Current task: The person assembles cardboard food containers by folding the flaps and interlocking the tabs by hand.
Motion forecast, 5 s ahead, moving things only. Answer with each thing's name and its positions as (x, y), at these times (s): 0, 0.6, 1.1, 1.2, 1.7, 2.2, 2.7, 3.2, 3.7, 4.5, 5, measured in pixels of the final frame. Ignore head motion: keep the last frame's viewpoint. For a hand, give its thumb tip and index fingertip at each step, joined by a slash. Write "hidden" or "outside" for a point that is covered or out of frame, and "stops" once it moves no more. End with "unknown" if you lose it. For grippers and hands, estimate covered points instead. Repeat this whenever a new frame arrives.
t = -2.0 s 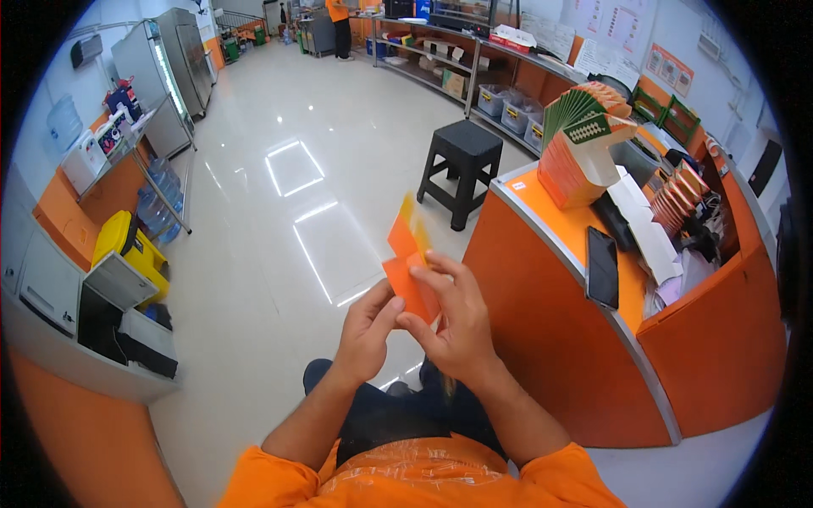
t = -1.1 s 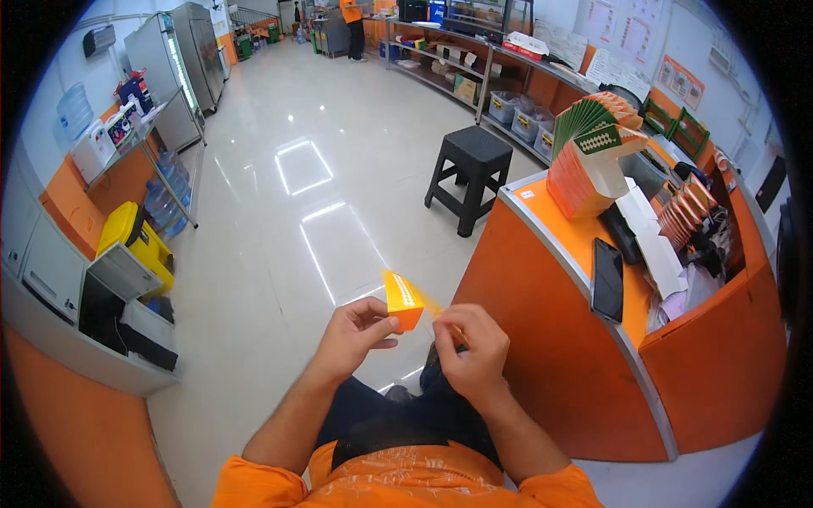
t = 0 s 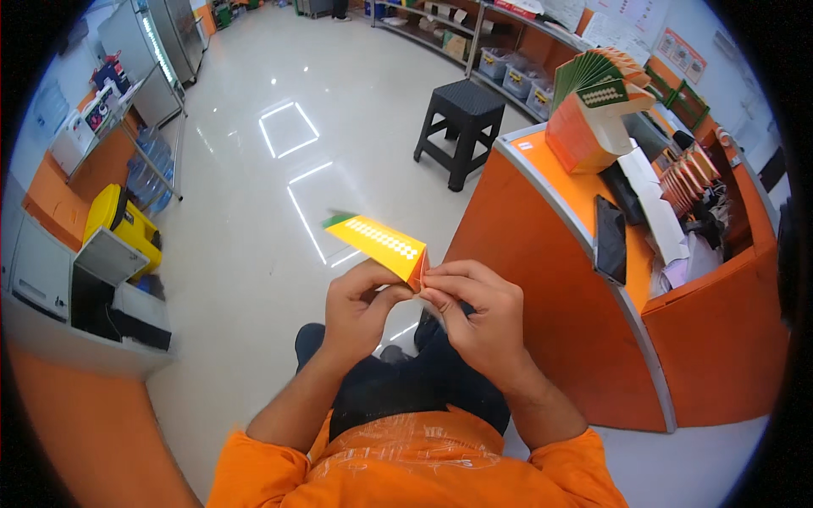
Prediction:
orange, yellow and green cardboard food box: (384, 248) (423, 259) (392, 270) (396, 269) (412, 286) (423, 237) (440, 235) (438, 239) (433, 241) (447, 251) (447, 259)
left hand: (405, 290)/(410, 278) (392, 304)/(343, 263) (346, 256)/(343, 230) (354, 258)/(350, 232) (365, 255)/(366, 233) (384, 273)/(402, 231) (399, 275)/(398, 259) (407, 274)/(407, 263) (398, 274)/(396, 269) (405, 283)/(403, 279) (410, 274)/(393, 272)
right hand: (429, 296)/(430, 283) (492, 242)/(499, 242) (427, 291)/(440, 277) (435, 286)/(450, 255) (471, 248)/(483, 218) (433, 257)/(424, 255) (433, 267)/(435, 260) (423, 266)/(414, 255) (417, 275)/(412, 266) (425, 278)/(418, 276) (411, 277)/(417, 269)

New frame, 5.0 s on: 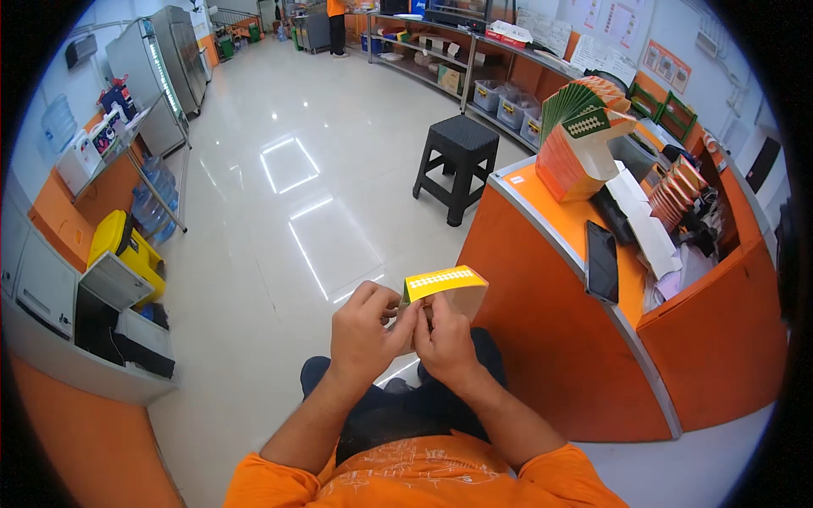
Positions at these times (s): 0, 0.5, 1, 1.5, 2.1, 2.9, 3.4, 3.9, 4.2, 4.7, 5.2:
orange, yellow and green cardboard food box: (446, 292) (457, 307) (454, 307) (408, 292) (382, 294) (400, 302) (403, 294) (386, 309) (386, 303) (386, 305) (381, 307)
left hand: (412, 307)/(396, 305) (409, 301)/(401, 301) (396, 298)/(389, 299) (327, 265)/(328, 278) (383, 291)/(393, 286) (398, 303)/(406, 297) (426, 335)/(423, 307) (406, 317)/(405, 297) (400, 316)/(399, 298) (401, 321)/(401, 304) (399, 322)/(402, 308)
right hand: (413, 309)/(418, 302) (419, 301)/(412, 303) (416, 307)/(405, 306) (468, 303)/(486, 264) (427, 324)/(431, 314) (425, 338)/(439, 323) (431, 313)/(433, 304) (428, 315)/(425, 297) (422, 318)/(417, 300) (419, 324)/(414, 306) (413, 327)/(419, 311)

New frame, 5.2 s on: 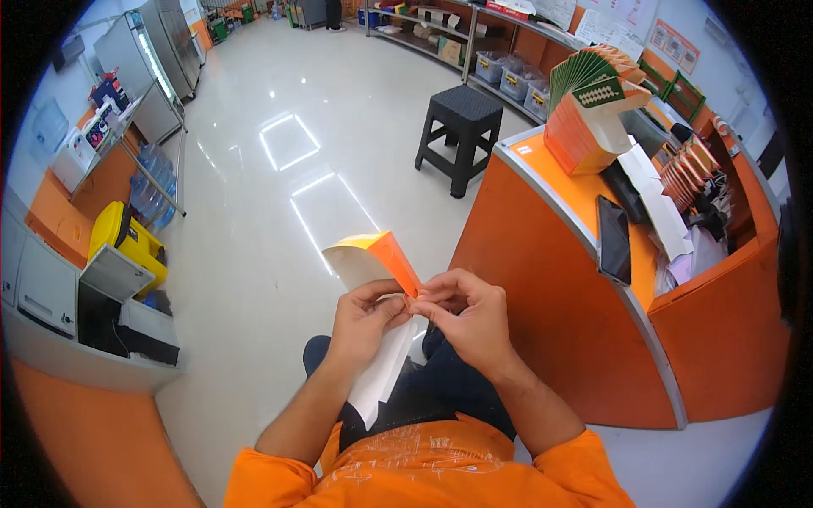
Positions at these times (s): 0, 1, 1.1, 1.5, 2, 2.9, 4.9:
orange, yellow and green cardboard food box: (381, 286) (440, 332) (420, 294) (379, 268) (381, 291) (394, 302) (428, 269)
left hand: (401, 301)/(404, 286) (375, 345)/(392, 344) (378, 334)/(389, 330) (380, 283)/(379, 269) (395, 281)/(390, 276) (398, 291)/(396, 288) (422, 345)/(427, 306)
right hand: (415, 307)/(421, 289) (461, 302)/(449, 285) (466, 285)/(452, 276) (410, 327)/(428, 276) (433, 314)/(432, 294) (438, 302)/(441, 298) (456, 266)/(458, 254)

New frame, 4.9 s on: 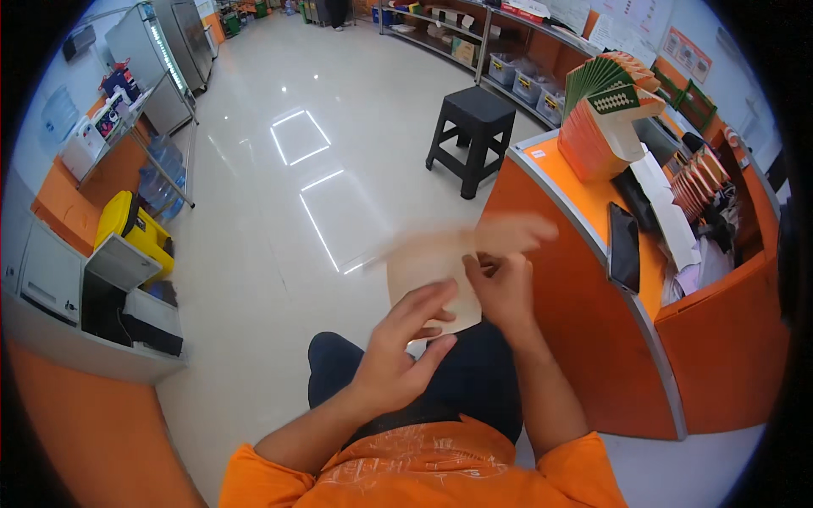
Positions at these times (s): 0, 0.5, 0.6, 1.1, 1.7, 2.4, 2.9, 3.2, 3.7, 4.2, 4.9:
orange, yellow and green cardboard food box: (438, 269) (411, 281) (420, 293) (429, 257) (413, 295) (411, 278) (417, 267) (420, 280) (412, 273) (409, 268) (409, 292)
left hand: (431, 347)/(438, 307) (394, 287)/(390, 277) (403, 298)/(396, 281) (385, 259)/(403, 266) (423, 291)/(422, 284) (436, 300)/(433, 300) (445, 294)/(439, 294) (454, 300)/(448, 299) (440, 287)/(434, 287) (425, 283)/(421, 280) (421, 297)/(416, 292)
right hand: (467, 268)/(469, 256) (448, 296)/(462, 280) (468, 270)/(475, 260) (456, 288)/(451, 283) (448, 281)/(449, 276) (462, 274)/(467, 269) (467, 269)/(472, 263) (473, 265)/(477, 262) (460, 273)/(464, 269) (453, 288)/(448, 270) (445, 302)/(439, 287)

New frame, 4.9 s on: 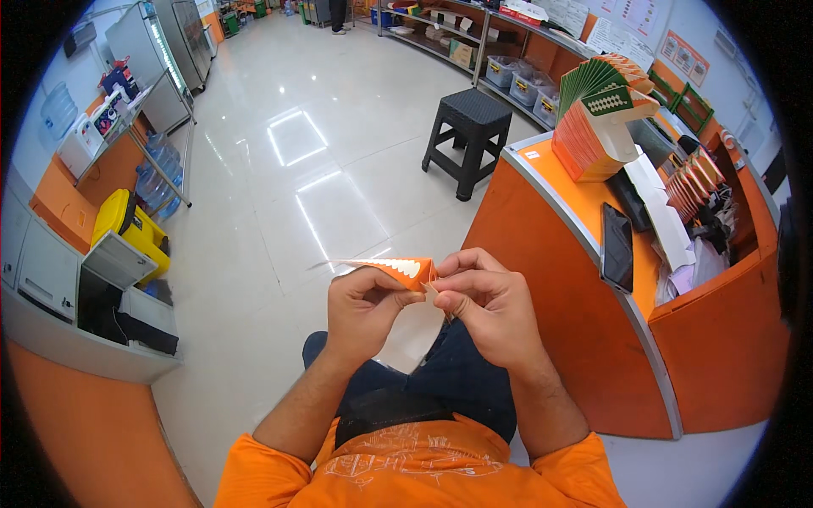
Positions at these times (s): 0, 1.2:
orange, yellow and green cardboard food box: (401, 290) (383, 266)
left hand: (414, 294)/(409, 289) (419, 286)/(422, 256)
right hand: (437, 299)/(431, 284) (421, 280)/(424, 267)

